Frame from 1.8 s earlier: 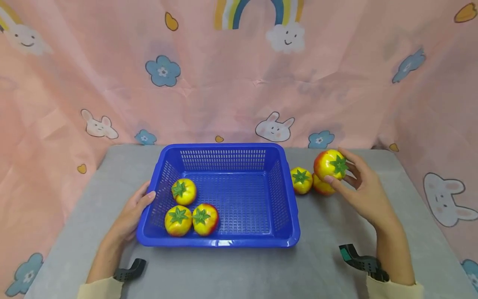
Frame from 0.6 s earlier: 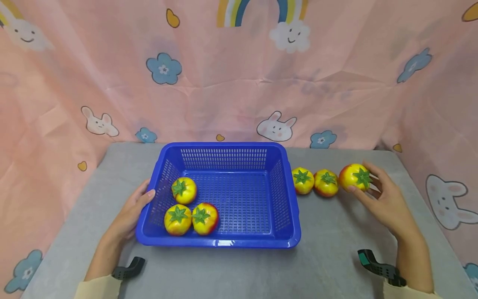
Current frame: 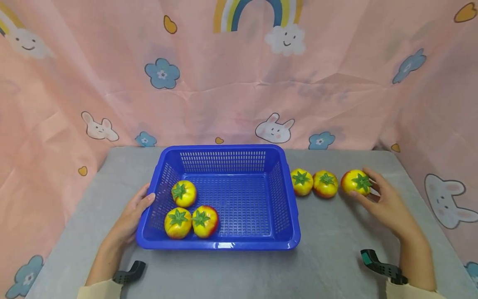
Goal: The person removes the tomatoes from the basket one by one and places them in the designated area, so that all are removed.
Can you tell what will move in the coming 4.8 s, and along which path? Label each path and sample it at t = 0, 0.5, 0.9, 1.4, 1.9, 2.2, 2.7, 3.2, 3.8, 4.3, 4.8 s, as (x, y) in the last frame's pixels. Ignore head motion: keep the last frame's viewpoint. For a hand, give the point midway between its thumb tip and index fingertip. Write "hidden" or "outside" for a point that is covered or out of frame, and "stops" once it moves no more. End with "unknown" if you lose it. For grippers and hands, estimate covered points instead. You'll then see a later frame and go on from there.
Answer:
right hand: (360, 179) (356, 183) (355, 182) (356, 181) (357, 181) (355, 182) (355, 182) (359, 179) (361, 173) (358, 171) (347, 170)

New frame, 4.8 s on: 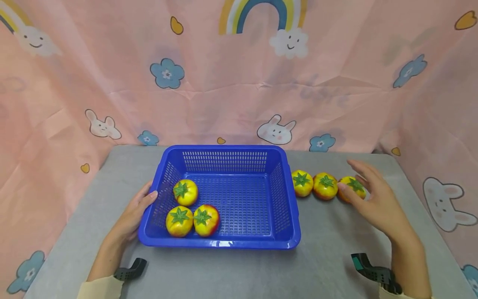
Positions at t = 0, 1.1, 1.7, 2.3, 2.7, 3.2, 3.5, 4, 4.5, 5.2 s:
yellow-red toy tomato: (207, 220) (207, 220) (207, 220) (207, 220) (206, 221) (206, 223) (206, 221) (208, 221) (211, 209) (224, 200)
right hand: (347, 172) (274, 164) (218, 186) (213, 213) (209, 220) (209, 221) (207, 223) (208, 222) (213, 207) (225, 201)

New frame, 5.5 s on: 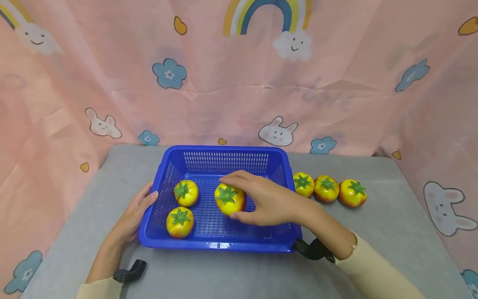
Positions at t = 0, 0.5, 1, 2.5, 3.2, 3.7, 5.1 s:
yellow-red toy tomato: (230, 199) (245, 195) (269, 194) (319, 200) (310, 207) (309, 208) (307, 211)
right hand: (232, 198) (248, 196) (271, 194) (320, 199) (312, 205) (310, 207) (316, 202)

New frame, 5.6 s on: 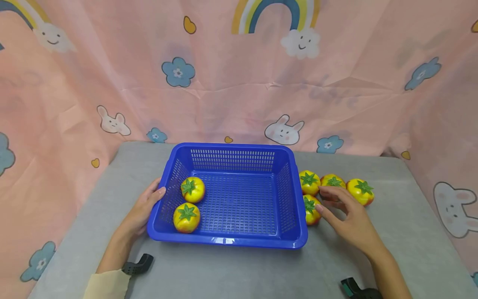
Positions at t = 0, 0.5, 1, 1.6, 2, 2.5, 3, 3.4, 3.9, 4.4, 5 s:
right hand: (323, 197) (319, 194) (308, 190) (292, 182) (277, 178) (243, 175) (217, 179) (203, 189) (185, 201) (188, 213) (190, 218)

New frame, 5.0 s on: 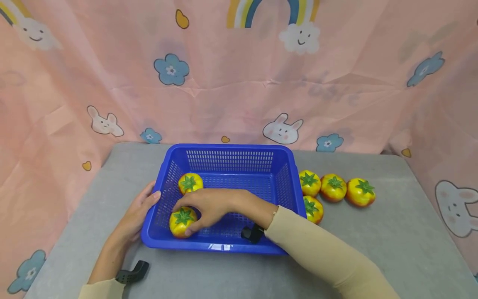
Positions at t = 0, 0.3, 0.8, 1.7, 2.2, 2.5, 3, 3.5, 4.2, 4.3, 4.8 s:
yellow-red toy tomato: (183, 222) (184, 223) (185, 222) (195, 224) (197, 223) (197, 222) (196, 218) (191, 204) (236, 186) (241, 186) (272, 190)
right hand: (186, 222) (188, 222) (189, 223) (194, 227) (197, 224) (198, 224) (197, 218) (196, 202) (241, 185) (246, 185) (277, 188)

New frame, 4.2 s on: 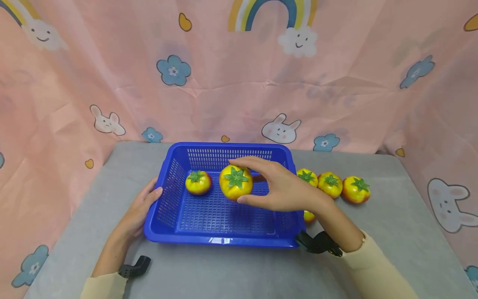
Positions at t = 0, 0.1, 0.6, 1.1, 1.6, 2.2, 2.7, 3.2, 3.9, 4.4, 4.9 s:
yellow-red toy tomato: (236, 182) (241, 182) (270, 186) (294, 189) (312, 196) (327, 198) (333, 200) (336, 204) (334, 208) stops
right hand: (241, 181) (246, 181) (275, 185) (300, 187) (317, 195) (333, 196) (338, 198) (341, 202) (337, 207) stops

